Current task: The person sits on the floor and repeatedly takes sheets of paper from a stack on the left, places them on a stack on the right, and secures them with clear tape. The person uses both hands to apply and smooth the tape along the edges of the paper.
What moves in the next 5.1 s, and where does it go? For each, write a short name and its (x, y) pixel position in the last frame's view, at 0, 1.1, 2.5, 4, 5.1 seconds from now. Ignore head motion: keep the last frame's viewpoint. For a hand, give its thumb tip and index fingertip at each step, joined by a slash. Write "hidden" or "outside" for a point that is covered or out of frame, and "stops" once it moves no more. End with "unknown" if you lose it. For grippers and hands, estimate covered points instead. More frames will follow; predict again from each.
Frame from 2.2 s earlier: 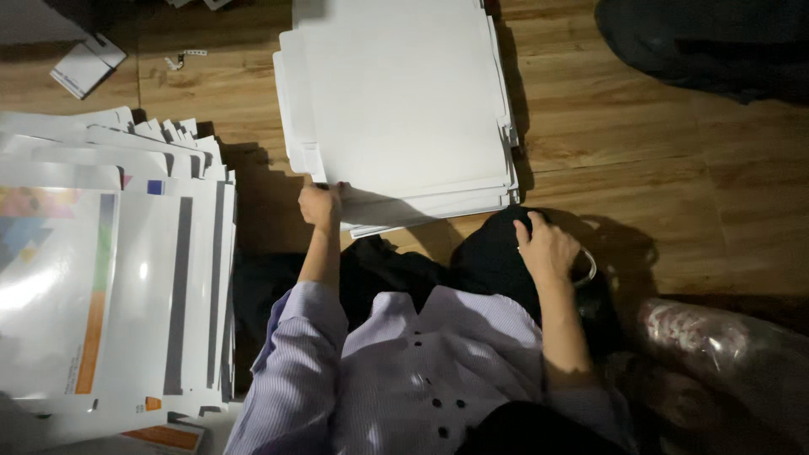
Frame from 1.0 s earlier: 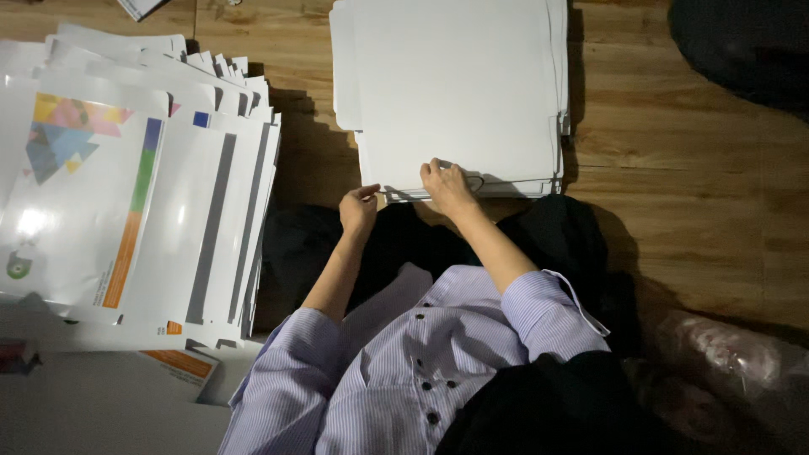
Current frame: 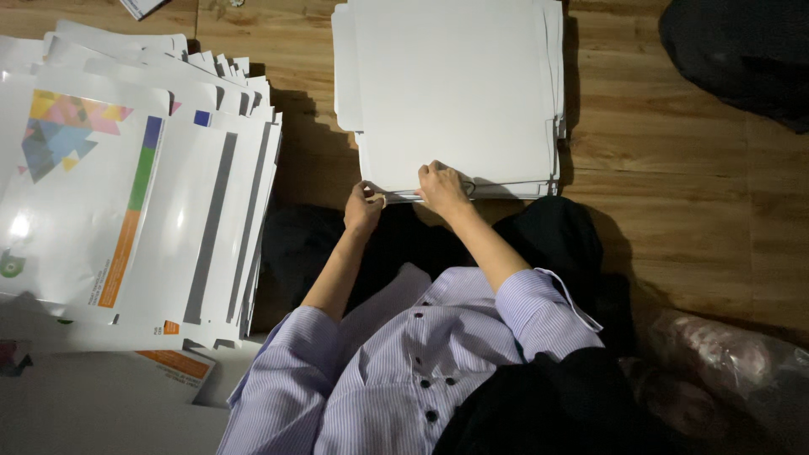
white tape roll: (464, 186) (565, 125) (452, 291) (423, 282) (447, 258)
printed die-cut paper sheet: (446, 81) (536, 24) (162, 198) stops
printed die-cut paper sheet: hidden (437, 95) (437, 95) (437, 95) (478, 53)
left hand: (381, 200)/(370, 184) (416, 171)/(421, 180) (321, 227)/(321, 217) (398, 229)/(394, 231) (437, 192)/(441, 132)
right hand: (418, 192)/(425, 171) (585, 52)/(605, 118) (454, 226)/(444, 232) (411, 245)/(401, 227) (438, 226)/(434, 226)

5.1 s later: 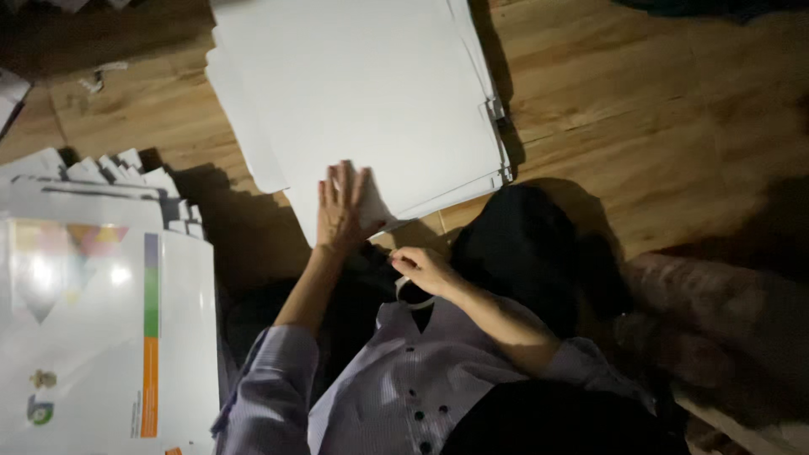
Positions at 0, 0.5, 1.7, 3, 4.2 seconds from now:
white tape roll: (415, 293) (416, 291) (449, 427) (359, 264) (341, 251)
printed die-cut paper sheet: (356, 101) (354, 80) (366, 175) stops
left hand: (382, 227)/(361, 168) (378, 208)/(394, 162) (414, 432)/(407, 423) (299, 247)/(298, 241) (299, 244)/(300, 239)
right hand: (394, 263)/(392, 263) (392, 265)/(390, 262) (432, 418)/(428, 401) (342, 253)/(344, 247) (323, 229)/(326, 234)

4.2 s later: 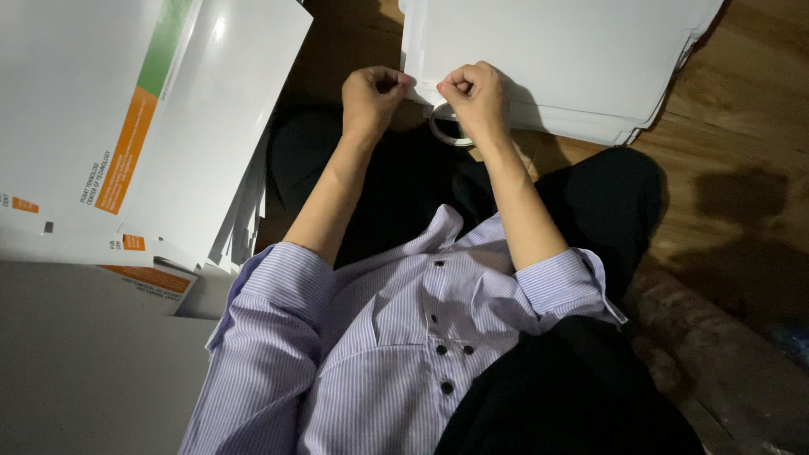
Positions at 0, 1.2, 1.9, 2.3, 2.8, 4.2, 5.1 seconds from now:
white tape roll: (450, 125) (451, 126) (450, 127) (449, 126) (449, 127) (590, 149) (575, 147)
left hand: (405, 86)/(411, 81) (404, 85)/(415, 81) (397, 81)/(409, 78) (399, 80)/(410, 77) (427, 80)/(400, 73) stops
right hand: (443, 86)/(447, 95) (442, 87)/(444, 92) (440, 85)/(443, 92) (439, 84)/(444, 91) (443, 83)/(445, 92) (576, 116)/(577, 118) (561, 109)/(568, 112)

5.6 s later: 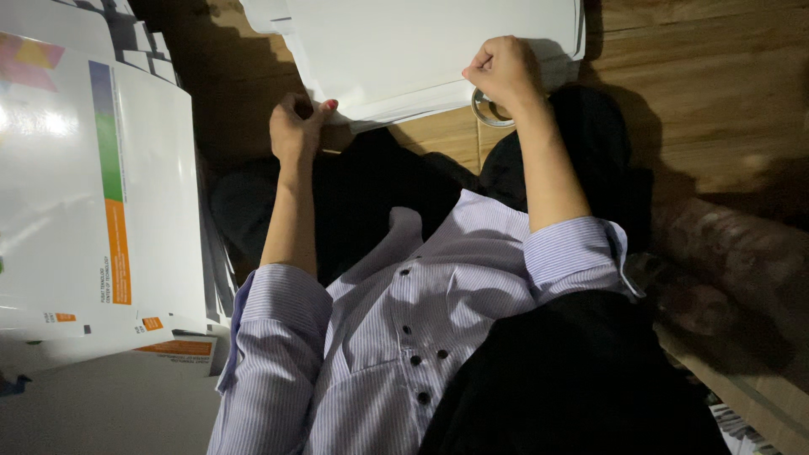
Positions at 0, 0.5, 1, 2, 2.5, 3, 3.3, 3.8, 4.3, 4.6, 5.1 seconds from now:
white tape roll: (493, 106) (491, 108) (488, 92) (476, 93) (507, 80) (555, 68) (598, 64) (590, 72) (584, 75) (584, 74) (574, 74)
printed die-cut paper sheet: (423, 42) (423, 42) (416, 22) outside stops
left hand: (333, 101)/(313, 109) (332, 100)/(315, 111) (328, 87)/(297, 59) (459, 107)/(442, 34) (456, 112)/(454, 42) (455, 112)/(457, 46) (454, 111)/(457, 46) (452, 113)/(456, 48) (454, 111)/(455, 49) (453, 112)/(455, 49) (506, 118)/(505, 48)
right hand: (465, 72)/(473, 72) (464, 72)/(475, 72) (470, 50)/(477, 54) (463, 48)/(471, 56) (482, 33)/(490, 5) (519, 47)/(536, 44) (564, 36)/(573, 34) (565, 39)/(567, 38) stops

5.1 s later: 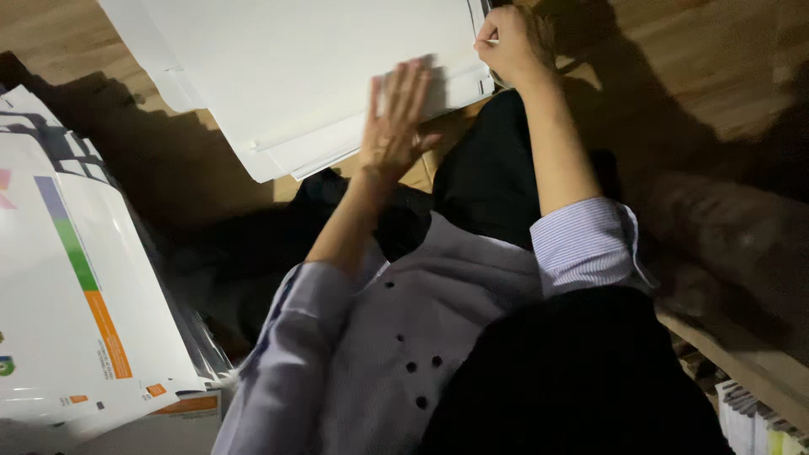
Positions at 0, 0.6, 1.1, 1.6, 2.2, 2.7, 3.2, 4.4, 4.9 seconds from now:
white tape roll: (502, 76) (503, 71) (532, 85) (567, 101) (497, 192) (358, 369) (347, 162) (303, 158) (289, 168)
printed die-cut paper sheet: (307, 58) (307, 58) (307, 58) (307, 58) (280, 36) (159, 243) outside (52, 296) (52, 296)
left hand: (438, 138)/(417, 72) (406, 125)/(360, 79) (448, 84)/(471, 51) (307, 108)/(254, 94) (246, 165)/(245, 170) (208, 232)/(242, 193) outside (248, 176)/(242, 151) (224, 168)/(229, 156)
right hand: (480, 42)/(482, 44) (473, 40)/(479, 46) (478, 47)/(481, 46) outside (408, 172)/(417, 145) (278, 301)/(324, 329) (305, 106)/(307, 117) (278, 126)/(281, 128) (263, 137)/(262, 138)

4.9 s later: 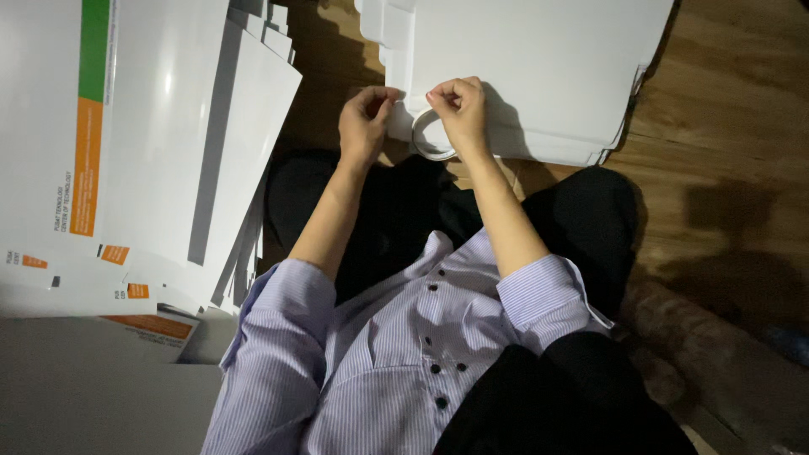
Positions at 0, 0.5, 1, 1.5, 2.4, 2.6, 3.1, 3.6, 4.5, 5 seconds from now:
white tape roll: (435, 134) (435, 137) (435, 137) (437, 138) (443, 137) (460, 134) (518, 132) (516, 142) stops
left hand: (389, 102)/(397, 95) (398, 103)/(405, 98) (396, 104)/(404, 98) (399, 103)/(406, 98) (416, 94)/(405, 104) (414, 94)/(403, 103) (419, 96)/(410, 103) stops
right hand: (430, 96)/(432, 97) (432, 96)/(432, 99) (431, 95)/(433, 98) (430, 95)/(435, 99) (428, 93)/(432, 101) (436, 98)/(449, 78) (501, 109)/(506, 114) stops

